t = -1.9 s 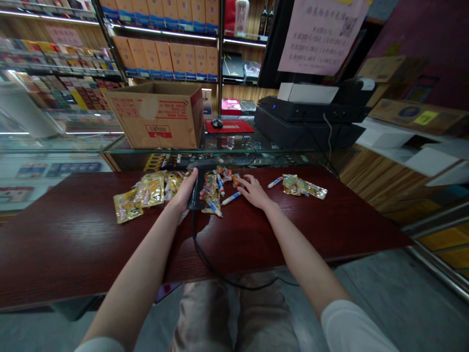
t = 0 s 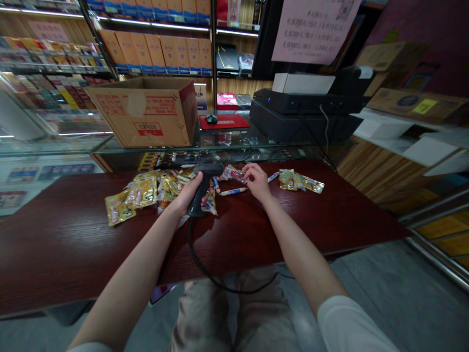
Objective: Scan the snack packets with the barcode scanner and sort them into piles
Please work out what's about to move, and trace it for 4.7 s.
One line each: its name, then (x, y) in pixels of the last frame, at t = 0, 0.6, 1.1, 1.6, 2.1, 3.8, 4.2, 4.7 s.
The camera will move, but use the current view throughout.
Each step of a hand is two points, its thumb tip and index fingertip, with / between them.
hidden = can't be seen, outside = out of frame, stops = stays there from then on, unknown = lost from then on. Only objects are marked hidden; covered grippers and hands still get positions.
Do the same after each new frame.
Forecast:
black barcode scanner: (204, 184) (202, 182) (196, 183) (196, 183) (207, 187) (190, 179) (206, 186) (214, 192)
small red sausage packet: (237, 175) (247, 171) (263, 173) (270, 172) stops
blue and white sausage stick: (233, 191) (233, 191) (233, 191) (239, 180) (239, 174) (277, 182) stops
small red sausage packet: (226, 173) (226, 173) (226, 173) (226, 173) hidden (239, 169) (251, 173) (247, 175)
left hand: (204, 170)/(211, 185) (200, 168)/(212, 182) (194, 165)/(206, 177) (194, 165)/(207, 178) (208, 173)/(217, 189) (187, 163)/(201, 176) (206, 173)/(214, 188) (220, 182)/(222, 195)
right hand: (246, 178)/(245, 181) (257, 174)/(251, 174) (256, 176)/(253, 172) (245, 182)/(243, 180) (241, 177)/(243, 177) (238, 175)/(241, 172) (249, 174)/(249, 170) (244, 175)/(247, 173)

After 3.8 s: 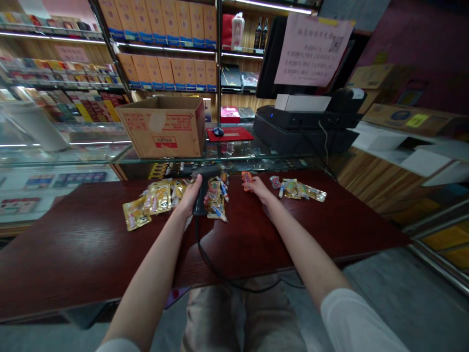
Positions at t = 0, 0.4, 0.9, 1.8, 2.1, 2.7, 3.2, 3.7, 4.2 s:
black barcode scanner: (203, 188) (218, 194) (226, 200) (199, 188) (198, 187) (198, 188) (213, 191) (221, 196) (226, 199)
small red sausage packet: (247, 179) (258, 182) (254, 184) (267, 185) (268, 185) stops
blue and white sausage stick: (224, 190) (224, 190) (224, 190) (224, 190) (224, 190) (225, 189) (253, 182) (252, 186) (251, 189)
left hand: (202, 173)/(213, 185) (219, 182)/(225, 196) (232, 191)/(232, 203) (198, 172)/(205, 185) (197, 172)/(203, 185) (197, 173)/(207, 186) (215, 181)/(218, 194) (224, 187)/(226, 199) (231, 191)/(229, 204)
right hand: (245, 184)/(247, 182) (255, 183)/(255, 180) (251, 185)/(253, 183) (262, 187)/(268, 179) (257, 188)/(259, 185) (226, 193)/(230, 192) (254, 188)/(258, 185) unknown

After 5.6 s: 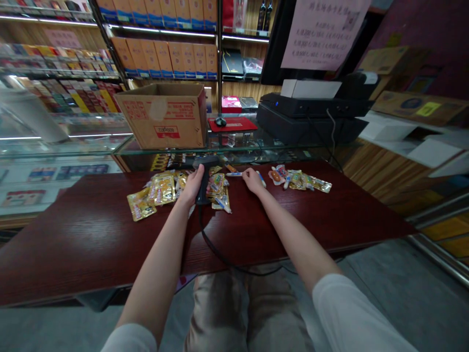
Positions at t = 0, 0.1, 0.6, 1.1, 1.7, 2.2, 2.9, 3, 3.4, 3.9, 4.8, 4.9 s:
black barcode scanner: (204, 179) (207, 178) (219, 180) (225, 183) (227, 185) (225, 183) (209, 180) (207, 178) (206, 177) (210, 178) (221, 183) (223, 183)
blue and white sausage stick: (235, 174) (245, 174) (262, 169) (257, 172) (258, 174) (254, 176) (268, 173) (270, 174) (273, 177) stops
small red sausage packet: (231, 168) (231, 168) (231, 168) (231, 168) (231, 168) (231, 168) (231, 168) (231, 168) (231, 170) (251, 171) (247, 173) (247, 174)
left hand: (204, 162)/(211, 174) (206, 163)/(213, 174) (222, 169)/(224, 183) (228, 173)/(228, 188) (231, 176)/(231, 189) (226, 172)/(230, 186) (208, 164)/(214, 177) (206, 163)/(212, 176) (205, 161)/(210, 176) (210, 162)/(215, 178) (224, 172)/(224, 188) (226, 173)/(225, 189)
right hand: (243, 173)/(242, 176) (252, 170)/(252, 173) (266, 170)/(269, 170) (258, 175)/(263, 173) (254, 177)/(258, 172) (253, 178)/(255, 175) (258, 180)/(261, 175) (260, 180)/(263, 175) (233, 176)/(233, 168) (256, 166)/(254, 172) (248, 168)/(246, 170) (247, 169)/(245, 171)

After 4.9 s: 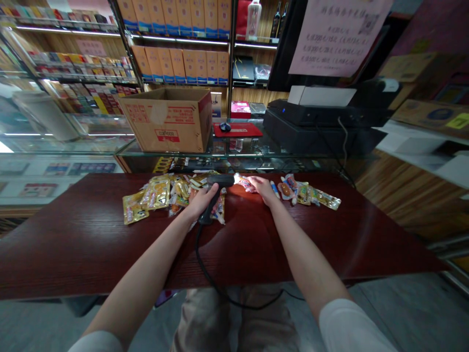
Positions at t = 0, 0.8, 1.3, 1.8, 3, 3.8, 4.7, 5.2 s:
black barcode scanner: (217, 192) (198, 185) (200, 184) (206, 185) (207, 187) (204, 186) (215, 189) (223, 194)
small red sausage packet: (245, 183) (259, 177) (262, 180) (262, 180) (262, 180) (262, 180) hidden hidden
small green-yellow snack packet: hidden hidden (232, 190) (247, 175) (273, 180) (275, 182) hidden hidden
gold foil snack packet: (220, 194) (220, 194) (220, 194) (220, 194) (220, 194) hidden (252, 180) (250, 180)
left hand: (220, 181)/(219, 198) (201, 172)/(205, 188) (198, 169)/(207, 183) (207, 172)/(216, 184) (210, 172)/(216, 186) (207, 171)/(214, 184) (217, 179)/(223, 193) (227, 186)/(229, 200)
right hand: (247, 177)/(245, 179) (251, 182)/(252, 175) (231, 195)/(235, 188) (242, 180)/(252, 179) (273, 180)/(280, 175) unknown

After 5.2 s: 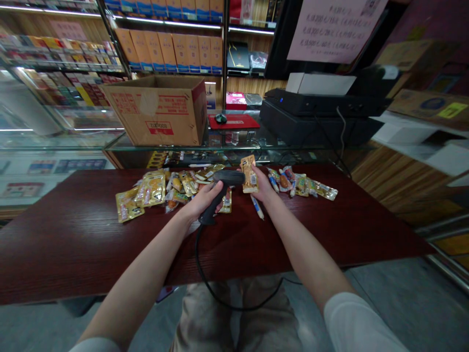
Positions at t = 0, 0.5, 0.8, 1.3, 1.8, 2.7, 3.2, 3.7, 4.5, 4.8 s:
black barcode scanner: (221, 189) (212, 185) (212, 185) (213, 184) (213, 184) (220, 186) (193, 180) (190, 181) (217, 187) (221, 189)
gold foil snack packet: (249, 173) (244, 178) (260, 174) (259, 180) stops
blue and white sausage stick: (257, 206) (257, 206) (257, 206) (264, 201) (254, 180) (251, 175) hidden hidden hidden hidden
small green-yellow snack packet: hidden hidden hidden hidden hidden hidden (229, 180) (235, 183) (246, 176) (247, 177)
left hand: (225, 180)/(227, 195) (217, 173)/(220, 188) (218, 173)/(220, 188) (217, 174)/(220, 188) (216, 173)/(221, 188) (223, 177)/(226, 192) (195, 163)/(203, 176) (198, 167)/(199, 180) (221, 178)/(222, 190) (227, 183)/(224, 195)
right hand: (250, 162)/(240, 166) (248, 182)/(245, 179) (258, 177)/(261, 172) (251, 198)/(259, 193) (247, 178)/(245, 175) (245, 177)/(249, 171) (256, 177)/(257, 175) (232, 187)/(233, 183) (246, 169)/(245, 166) (245, 169)/(244, 168)

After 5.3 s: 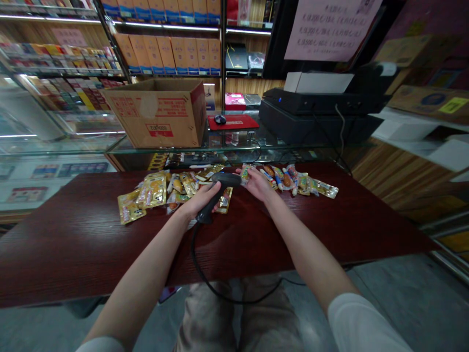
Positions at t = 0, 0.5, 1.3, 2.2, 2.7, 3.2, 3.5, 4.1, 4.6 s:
black barcode scanner: (220, 190) (220, 189) (200, 184) (191, 180) (199, 184) (216, 188) (210, 185) (183, 178) (183, 179)
small green-yellow snack packet: (245, 176) (245, 177) (246, 176) (259, 178) hidden hidden hidden hidden hidden
gold foil snack packet: (224, 200) (224, 200) (224, 200) (223, 197) (247, 167) (241, 169) (247, 173) (251, 178) (257, 174)
left hand: (223, 181)/(226, 193) (223, 180)/(225, 196) (202, 167)/(212, 180) (190, 162)/(203, 175) (201, 167)/(212, 181) (221, 179)/(222, 193) (214, 175)/(219, 188) (182, 162)/(192, 172) (182, 163)/(190, 175)
right hand: (246, 168)/(245, 168) (243, 170)/(242, 170) (244, 181)/(246, 172) (229, 196)/(234, 187) (251, 170)/(257, 164) (244, 172)/(246, 161) (254, 174)/(254, 162) (251, 174)/(251, 168) (213, 164)/(215, 167)

